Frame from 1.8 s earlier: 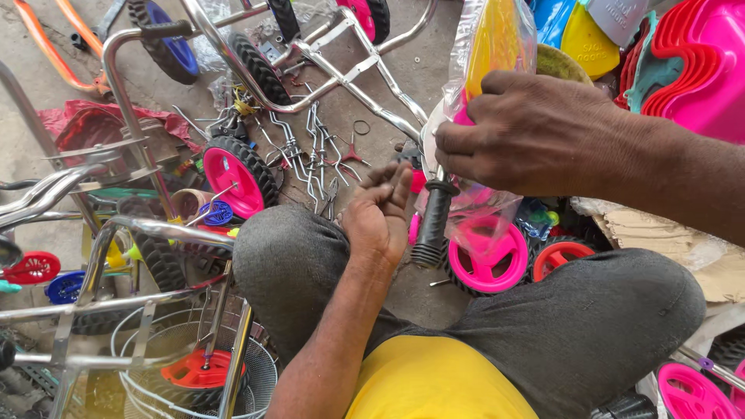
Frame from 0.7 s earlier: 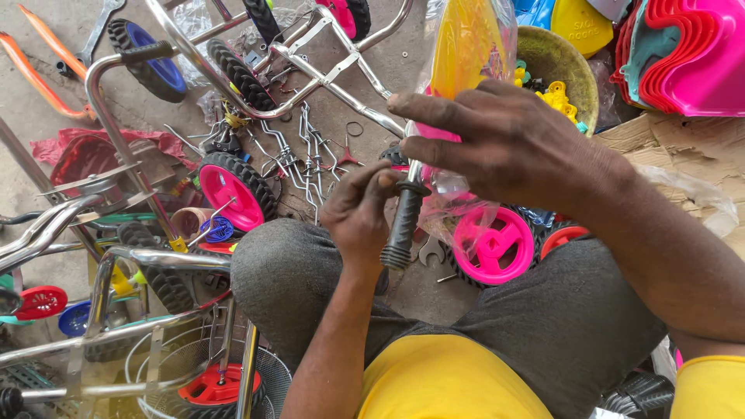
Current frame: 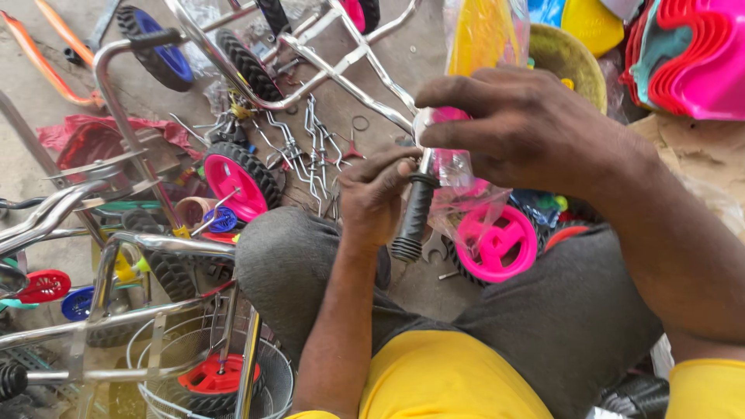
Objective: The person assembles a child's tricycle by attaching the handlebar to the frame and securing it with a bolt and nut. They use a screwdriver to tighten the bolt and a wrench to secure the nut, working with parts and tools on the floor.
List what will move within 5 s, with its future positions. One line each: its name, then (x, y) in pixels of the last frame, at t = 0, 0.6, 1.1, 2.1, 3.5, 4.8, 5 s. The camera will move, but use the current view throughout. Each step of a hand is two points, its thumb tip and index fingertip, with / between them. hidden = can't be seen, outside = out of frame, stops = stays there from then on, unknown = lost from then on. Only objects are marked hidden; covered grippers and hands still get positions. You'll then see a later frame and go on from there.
tricycle handlebar with plastic-wrapped yellow and pink fairing: (477, 76) (455, 48) (449, 46) (450, 43) (448, 49) stops
left hand: (404, 169)/(408, 153) (408, 166)/(403, 146) (411, 164)/(399, 145) (402, 159)/(408, 153) (400, 160)/(410, 146) (405, 156)/(412, 140) (414, 158)/(417, 139)
right hand: (472, 158)/(429, 138) (478, 150)/(426, 127) (474, 149)/(427, 125) (470, 149)/(427, 125) (469, 143)/(422, 122) (474, 141)/(423, 121) (476, 138)/(427, 117)

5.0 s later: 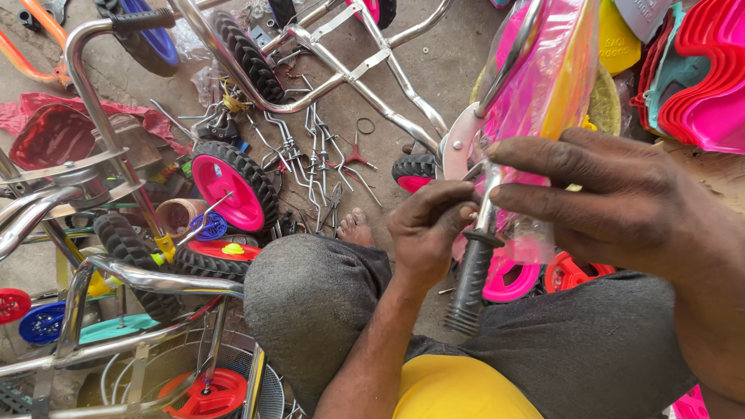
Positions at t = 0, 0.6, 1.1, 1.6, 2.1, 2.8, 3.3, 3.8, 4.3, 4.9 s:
tricycle handlebar with plastic-wrapped yellow and pink fairing: (538, 107) (560, 104) (572, 147) (544, 170) (512, 211) (500, 285) (494, 242) (490, 211) (486, 189) (495, 186)
red-handled screwdriver: hidden hidden hidden (593, 320) (593, 320) (593, 320) (593, 320) (637, 292) (682, 264) outside
left hand: (464, 211)/(466, 187) (455, 194)/(457, 170) (544, 348)/(520, 256) (372, 237)/(374, 216) (450, 227)/(463, 226) (576, 270)/(582, 256) unknown
right hand: (550, 210)/(507, 190) (522, 208)/(490, 192) (671, 81)/(665, 71) (729, 47)/(727, 23) (630, 267)/(623, 237) (613, 305)/(644, 295) (585, 178)/(588, 176) (429, 239)/(432, 231) (601, 278)/(619, 262) (657, 310)/(680, 291)

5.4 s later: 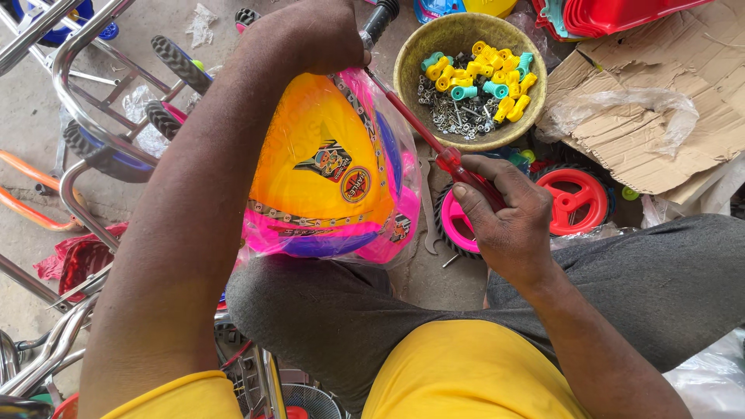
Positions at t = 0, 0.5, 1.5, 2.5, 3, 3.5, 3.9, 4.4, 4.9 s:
tricycle handlebar with plastic-wrapped yellow and pink fairing: (324, 161) (327, 156) (337, 153) (351, 156) (355, 157) (346, 165) (341, 161) (335, 163) (306, 184)
red-handled screwdriver: (438, 148) (441, 144) (453, 131) (472, 136) (421, 205) (430, 233) stops
left hand: (361, 61)/(347, 34) (361, 55)/(351, 31) (363, 50)/(357, 37) (382, 51)/(380, 35) (381, 48)/(388, 36) (389, 51)/(391, 46) (402, 42)/(398, 40) (419, 19)/(396, 31) (385, 117)/(381, 110)
right hand: (458, 189)/(466, 161) (462, 171)/(470, 148) (468, 167)/(470, 137) (500, 180)/(496, 127) (415, 101)/(420, 110) (393, 70)/(403, 91) (385, 68)/(398, 72) (383, 70)/(393, 83) (416, 118)/(416, 86)

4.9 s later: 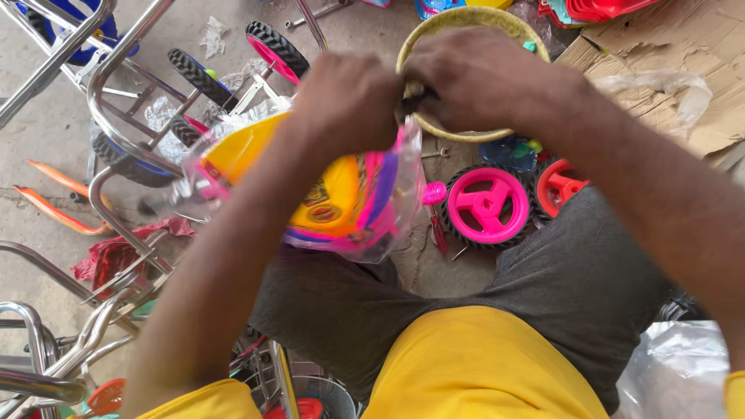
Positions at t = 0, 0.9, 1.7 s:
tricycle handlebar with plastic-wrapped yellow and pink fairing: (309, 180) (284, 179) (277, 190)
left hand: (384, 112)/(380, 105) (379, 175)/(377, 159) (365, 186)/(362, 181)
right hand: (416, 112)/(414, 80) (401, 184)/(409, 154) (401, 181)/(397, 157)

